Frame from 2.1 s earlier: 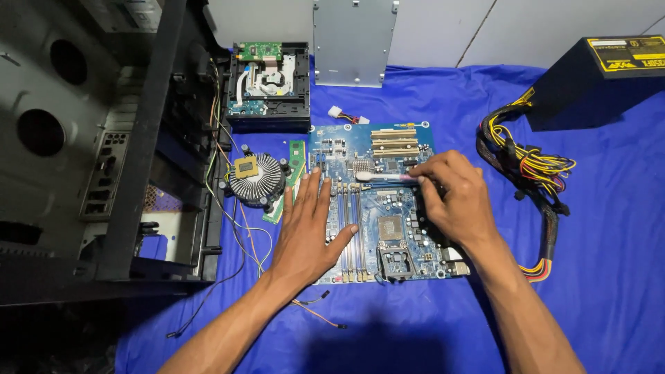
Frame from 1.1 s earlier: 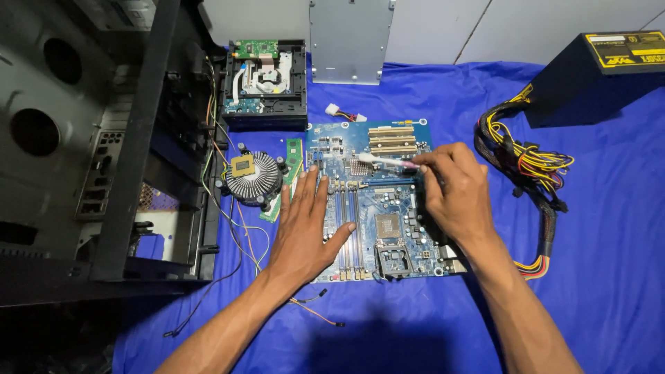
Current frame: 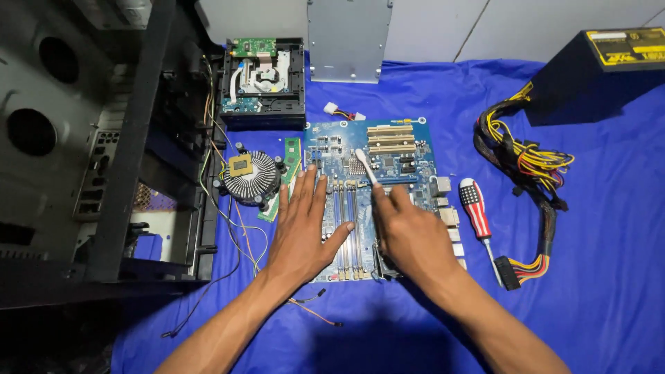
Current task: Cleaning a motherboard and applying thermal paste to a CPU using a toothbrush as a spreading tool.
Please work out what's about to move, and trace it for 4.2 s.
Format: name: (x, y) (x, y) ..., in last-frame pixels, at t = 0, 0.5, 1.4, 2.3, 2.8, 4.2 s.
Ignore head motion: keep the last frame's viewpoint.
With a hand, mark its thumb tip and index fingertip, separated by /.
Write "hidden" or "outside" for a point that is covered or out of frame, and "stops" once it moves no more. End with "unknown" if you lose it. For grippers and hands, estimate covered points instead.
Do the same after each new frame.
white and pink toothbrush: (372, 178) (374, 178) (378, 175) (391, 168) (397, 166) (391, 173)
right hand: (388, 217)/(375, 192) (383, 219)/(379, 195) (385, 217)/(383, 195) (424, 182)/(401, 171) (428, 179)/(405, 169) (417, 180)/(400, 173)

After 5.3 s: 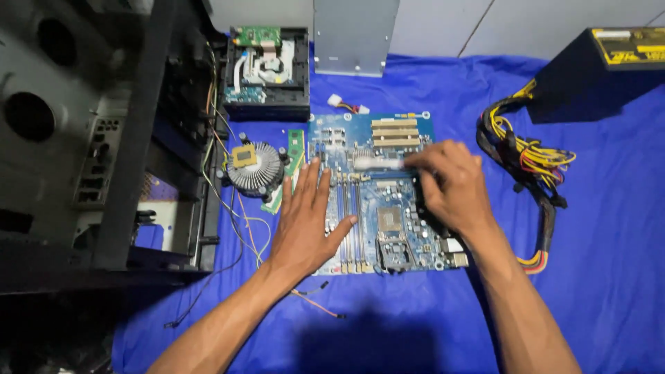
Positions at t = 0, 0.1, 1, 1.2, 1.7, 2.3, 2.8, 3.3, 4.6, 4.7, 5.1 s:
white and pink toothbrush: (396, 163) (400, 161) (399, 156) (400, 154) (395, 165) (394, 162) (397, 161) (399, 155) (405, 171) (412, 164) (372, 181)
square gold CPU chip: (244, 156) (244, 156) (244, 156) (244, 156) (244, 156) (244, 156) (244, 156) (244, 156) hidden hidden (331, 180)
left hand: (356, 219)/(327, 171) (356, 218)/(328, 171) (356, 219)/(327, 170) (356, 218)/(328, 170) (355, 219)/(328, 171) (356, 219)/(328, 171) (355, 218)/(328, 171) (357, 219)/(328, 171) (257, 165)/(241, 143) (258, 159)/(251, 144) (330, 197)/(327, 161)
right hand: (423, 170)/(408, 166) (425, 167)/(411, 166) (424, 165)/(409, 159) (424, 163)/(409, 156) (418, 171)/(406, 165) (417, 169)/(403, 163) (420, 168)/(405, 161) (423, 162)/(408, 157) (430, 179)/(415, 172) (437, 174)/(421, 166) (403, 189)/(384, 180)

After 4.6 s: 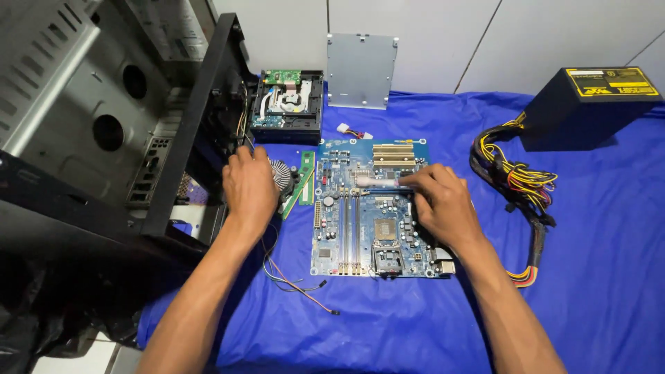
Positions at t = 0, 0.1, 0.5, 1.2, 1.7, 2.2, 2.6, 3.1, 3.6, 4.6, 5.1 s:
white and pink toothbrush: (394, 184) (399, 177) (362, 188) (367, 194) (370, 200) (374, 201) (378, 190) (376, 184) (375, 184) (370, 199) (378, 191)
square gold CPU chip: hidden hidden (327, 188) (334, 196) (340, 200) (338, 196) (335, 195) (325, 187) (330, 191) (342, 199) (342, 199)
left hand: (271, 177)/(259, 158) (271, 171)/(266, 158) (326, 201)/(326, 172) (336, 209)/(339, 178) (344, 214)/(348, 178) (341, 214)/(343, 178) (338, 210)/(340, 177) (329, 200)/(325, 170) (337, 205)/(325, 174) (350, 215)/(343, 182) (348, 215)/(342, 180)
right hand: (416, 192)/(402, 185) (421, 187)/(406, 179) (388, 197)/(371, 188) (395, 200)/(376, 190) (395, 200)/(381, 196) (398, 197)/(383, 198) (404, 191)/(387, 187) (401, 189)/(385, 183) (401, 190)/(385, 184) (391, 197)/(378, 195) (401, 192)/(385, 191)

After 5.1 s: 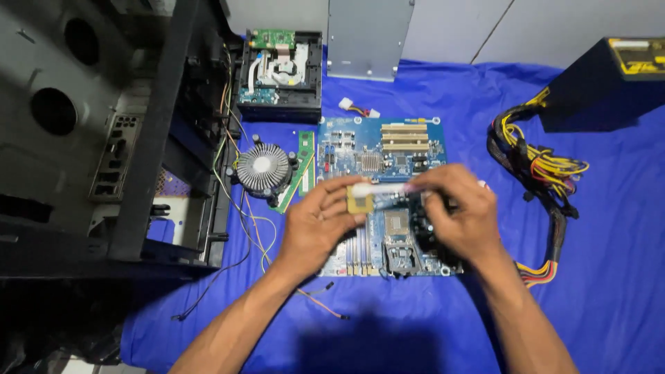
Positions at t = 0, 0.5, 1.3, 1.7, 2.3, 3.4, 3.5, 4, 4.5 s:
right hand: (428, 189)/(411, 189) (436, 185)/(422, 183) (436, 187)/(420, 186) (420, 197)/(408, 195) (426, 190)/(411, 187) (429, 192)/(414, 193) (433, 186)/(414, 183) (417, 193)/(408, 193) (411, 190)/(411, 193)

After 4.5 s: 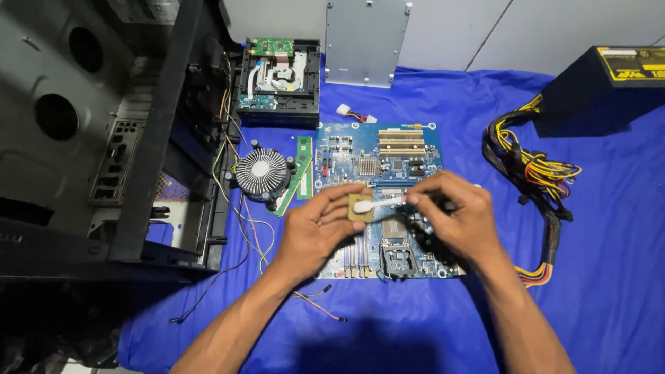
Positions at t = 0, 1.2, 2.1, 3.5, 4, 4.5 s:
square gold CPU chip: (361, 207) (351, 206) (354, 209) (349, 206) (348, 215) (349, 224)
left hand: (365, 225)/(363, 185) (336, 206)/(357, 174) (353, 218)/(362, 177) (354, 218)/(357, 173) (364, 234)/(354, 174) (367, 245)/(367, 189)

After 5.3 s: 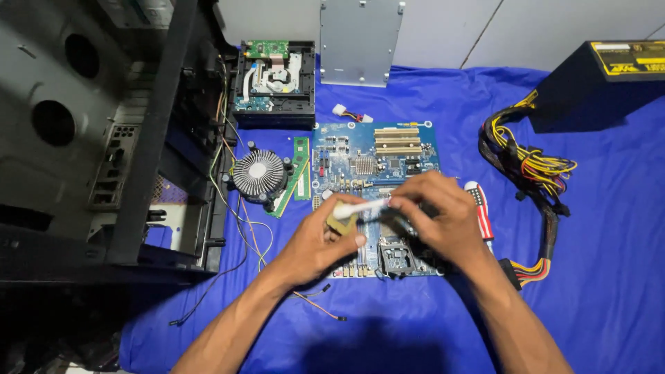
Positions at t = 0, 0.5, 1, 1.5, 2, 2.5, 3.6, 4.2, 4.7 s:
white and pink toothbrush: (382, 203) (387, 193) (393, 192) (391, 192) (382, 204) (393, 196) (393, 189) (380, 177) (375, 177)
square gold CPU chip: (342, 219) (346, 202) (336, 196) (347, 203) (355, 208) (352, 208) (338, 200) (317, 189) (303, 219)
left hand: (362, 242)/(364, 206) (350, 222)/(355, 184) (344, 213)/(345, 176) (351, 223)/(359, 186) (359, 229)/(368, 189) (355, 228)/(359, 182) (338, 208)/(348, 169) (319, 194)/(324, 175) (299, 202)/(287, 202)
right hand: (390, 199)/(392, 196) (398, 190)/(395, 188) (404, 190)/(402, 188) (402, 188)/(400, 188) (393, 200)/(392, 200) (403, 192)/(403, 190) (405, 188)/(403, 186) (400, 206)/(397, 198) (386, 211)/(389, 204)

